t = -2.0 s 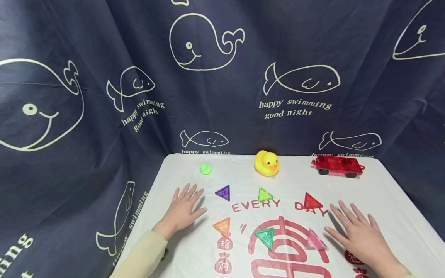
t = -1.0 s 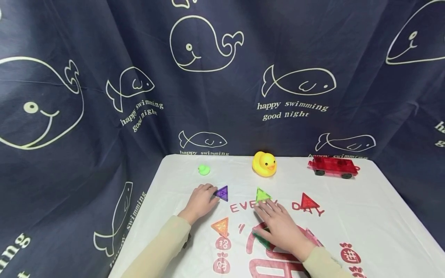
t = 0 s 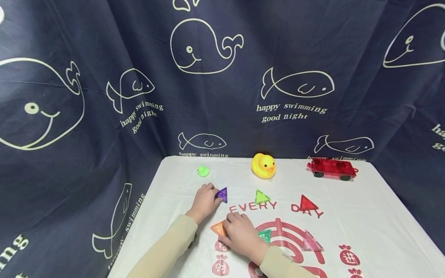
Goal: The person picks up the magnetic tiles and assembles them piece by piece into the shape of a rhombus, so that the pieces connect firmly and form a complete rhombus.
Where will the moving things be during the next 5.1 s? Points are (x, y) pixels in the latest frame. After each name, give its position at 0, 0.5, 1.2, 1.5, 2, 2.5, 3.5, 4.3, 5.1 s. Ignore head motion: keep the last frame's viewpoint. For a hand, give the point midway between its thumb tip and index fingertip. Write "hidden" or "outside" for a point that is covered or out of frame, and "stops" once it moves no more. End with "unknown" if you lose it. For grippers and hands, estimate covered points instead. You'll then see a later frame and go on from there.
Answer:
orange triangular magnetic tile: (219, 228) (219, 227) (222, 219) (222, 217) (222, 212) (224, 207) (225, 203) stops
right hand: (226, 234) (226, 232) (229, 223) (230, 220) (231, 217) (231, 211) (231, 205) (231, 205) (256, 197)

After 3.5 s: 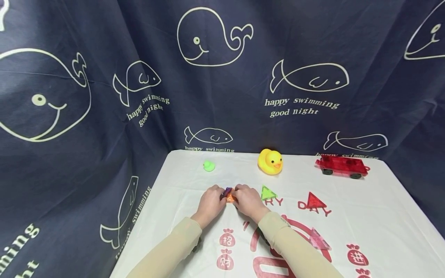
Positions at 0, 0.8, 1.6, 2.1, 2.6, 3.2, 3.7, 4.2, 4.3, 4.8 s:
right hand: (236, 201) (237, 201) (262, 194) (272, 195) (271, 195) (272, 194) (274, 194) (272, 195) (272, 195) (268, 199)

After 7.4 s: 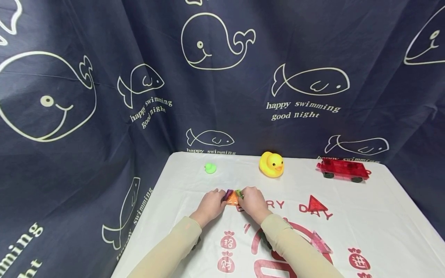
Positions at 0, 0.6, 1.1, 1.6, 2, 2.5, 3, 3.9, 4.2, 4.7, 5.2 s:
left hand: (230, 199) (230, 201) (230, 202) (230, 202) (227, 203) (232, 211) (253, 224) (271, 241) stops
right hand: (244, 201) (244, 202) (243, 201) (243, 202) (247, 205) (268, 202) (294, 199) (315, 206) stops

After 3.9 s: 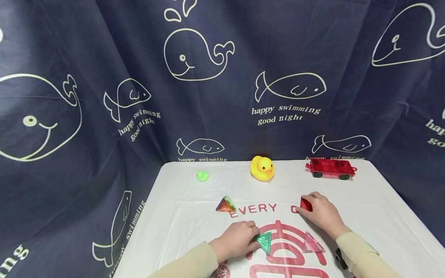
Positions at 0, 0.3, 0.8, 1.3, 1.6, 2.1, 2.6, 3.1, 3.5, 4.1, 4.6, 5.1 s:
teal triangular magnetic tile: (264, 242) (265, 241) (264, 241) (264, 241) (264, 241) (263, 241) (261, 235) (258, 228) (258, 224) (259, 219) (259, 214) (260, 210)
red triangular magnetic tile: (306, 205) (306, 204) (306, 204) (306, 204) (306, 203) (305, 203) (303, 204) (296, 206) (289, 207) (282, 210) (277, 210) (273, 212)
left hand: (263, 244) (265, 244) (264, 243) (264, 242) (263, 241) (262, 241) (259, 238) (256, 234) (255, 231) (254, 226) (255, 222) (258, 218)
right hand: (305, 206) (307, 208) (308, 207) (308, 207) (308, 206) (308, 206) (305, 207) (298, 209) (291, 210) (283, 212) (278, 213) (273, 214)

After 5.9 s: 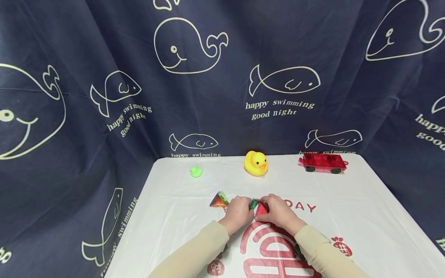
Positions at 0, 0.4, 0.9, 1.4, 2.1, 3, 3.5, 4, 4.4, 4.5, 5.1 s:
pink triangular magnetic tile: hidden hidden hidden hidden hidden hidden hidden (304, 235) (302, 232) (301, 230) (296, 221)
right hand: (262, 212) (261, 214) (261, 213) (261, 213) (261, 212) (278, 214) (297, 230) (304, 238) (301, 233) (300, 231) (298, 220)

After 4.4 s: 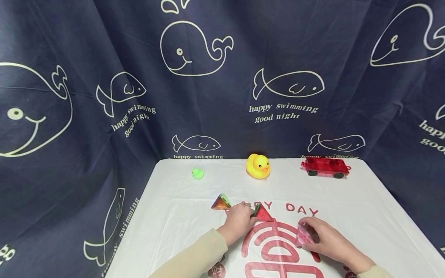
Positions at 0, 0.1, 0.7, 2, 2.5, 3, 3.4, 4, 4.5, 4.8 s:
pink triangular magnetic tile: (304, 236) (303, 234) (298, 225) (288, 214) (282, 210) (277, 209) (275, 208) (270, 208) stops
right hand: (304, 237) (303, 235) (301, 224) (294, 215) (289, 212) (285, 211) (281, 212) (277, 215) stops

